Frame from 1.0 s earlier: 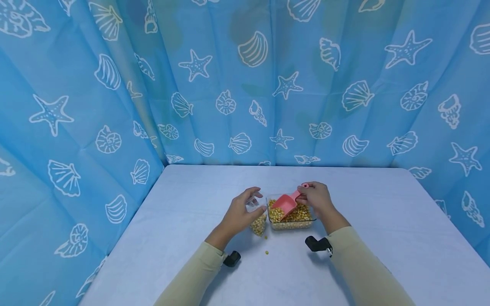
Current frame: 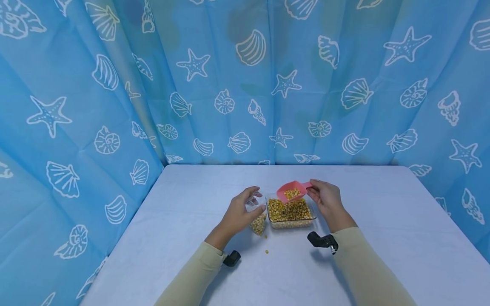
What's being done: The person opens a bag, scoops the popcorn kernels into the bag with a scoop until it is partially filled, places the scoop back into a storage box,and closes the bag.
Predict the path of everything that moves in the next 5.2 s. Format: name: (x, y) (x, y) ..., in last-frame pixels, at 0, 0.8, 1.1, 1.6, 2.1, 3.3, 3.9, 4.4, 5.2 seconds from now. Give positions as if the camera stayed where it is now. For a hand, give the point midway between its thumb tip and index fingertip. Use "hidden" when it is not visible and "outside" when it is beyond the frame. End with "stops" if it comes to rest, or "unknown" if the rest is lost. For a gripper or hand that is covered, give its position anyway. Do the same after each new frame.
pink plastic scoop: (294, 190) (287, 183) (283, 184) (283, 184) (282, 183) (280, 182) (279, 182) stops
right hand: (313, 178) (306, 168) (303, 167) (302, 164) (300, 163) (298, 161) (297, 161) (297, 159) (295, 156)

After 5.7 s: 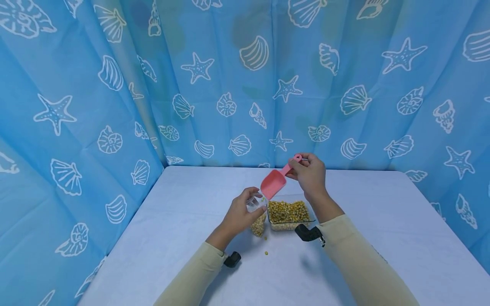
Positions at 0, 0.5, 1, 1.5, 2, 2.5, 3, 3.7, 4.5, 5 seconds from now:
pink plastic scoop: (276, 180) (288, 181) (291, 193) (285, 197) (287, 200) (289, 197) (290, 187) (282, 182) (278, 183) (278, 183)
right hand: (294, 157) (307, 160) (307, 172) (300, 176) (303, 183) (307, 183) (309, 173) (302, 165) (298, 163) (297, 162)

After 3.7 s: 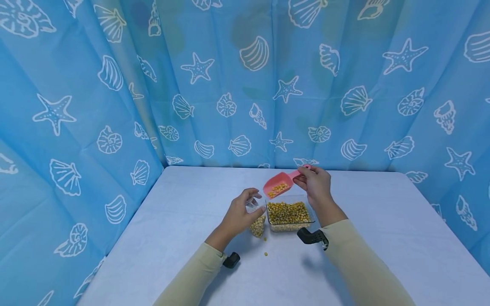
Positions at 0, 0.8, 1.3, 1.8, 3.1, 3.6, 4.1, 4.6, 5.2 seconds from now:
pink plastic scoop: (282, 183) (278, 184) (277, 184) (277, 184) (274, 181) (282, 178) (296, 192) (289, 200) (289, 200)
right hand: (302, 166) (298, 164) (297, 163) (295, 162) (293, 158) (301, 157) (313, 172) (305, 180) (308, 184)

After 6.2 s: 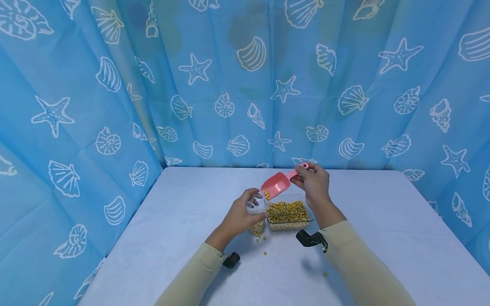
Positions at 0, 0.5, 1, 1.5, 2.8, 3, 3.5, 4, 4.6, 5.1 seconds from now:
pink plastic scoop: (279, 183) (278, 184) (285, 182) (300, 196) (296, 203) (299, 199) (292, 201) (286, 203) (288, 202) (291, 196)
left hand: (267, 200) (267, 200) (267, 200) (259, 190) (261, 192) (266, 198) (266, 204) stops
right hand: (301, 164) (297, 163) (306, 163) (320, 177) (316, 189) (319, 185) (311, 187) (306, 189) (310, 190) (314, 187)

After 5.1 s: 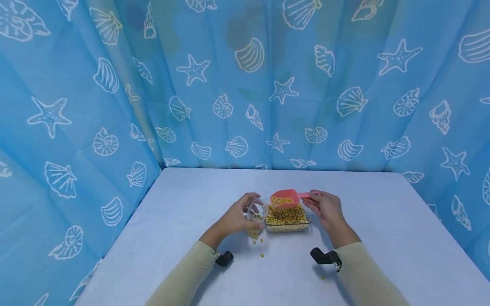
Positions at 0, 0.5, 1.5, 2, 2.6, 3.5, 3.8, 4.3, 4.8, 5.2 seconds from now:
pink plastic scoop: (289, 198) (285, 192) (277, 193) (276, 193) (275, 191) (299, 195) (304, 205) (300, 211) (291, 211) (286, 209)
right hand: (312, 189) (309, 180) (299, 176) (297, 174) (296, 172) (321, 177) (322, 184) (319, 193) (311, 196) (309, 196)

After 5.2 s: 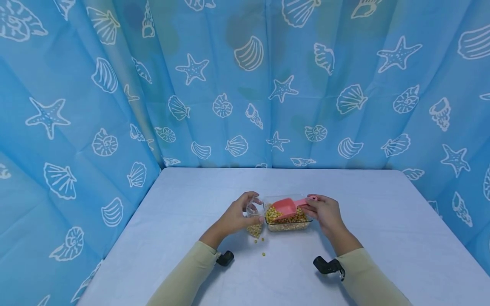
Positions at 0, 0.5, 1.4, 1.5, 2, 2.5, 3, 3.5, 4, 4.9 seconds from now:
pink plastic scoop: (287, 207) (289, 201) (280, 192) (279, 192) (278, 193) (276, 193) (276, 192) (287, 188) (295, 199) (293, 206)
left hand: (266, 204) (266, 204) (265, 203) (265, 203) (266, 203) (265, 204) (266, 204) (266, 203) (257, 194) (257, 194)
right hand: (309, 194) (314, 190) (302, 176) (301, 175) (299, 174) (296, 173) (295, 171) (308, 170) (315, 182) (304, 195)

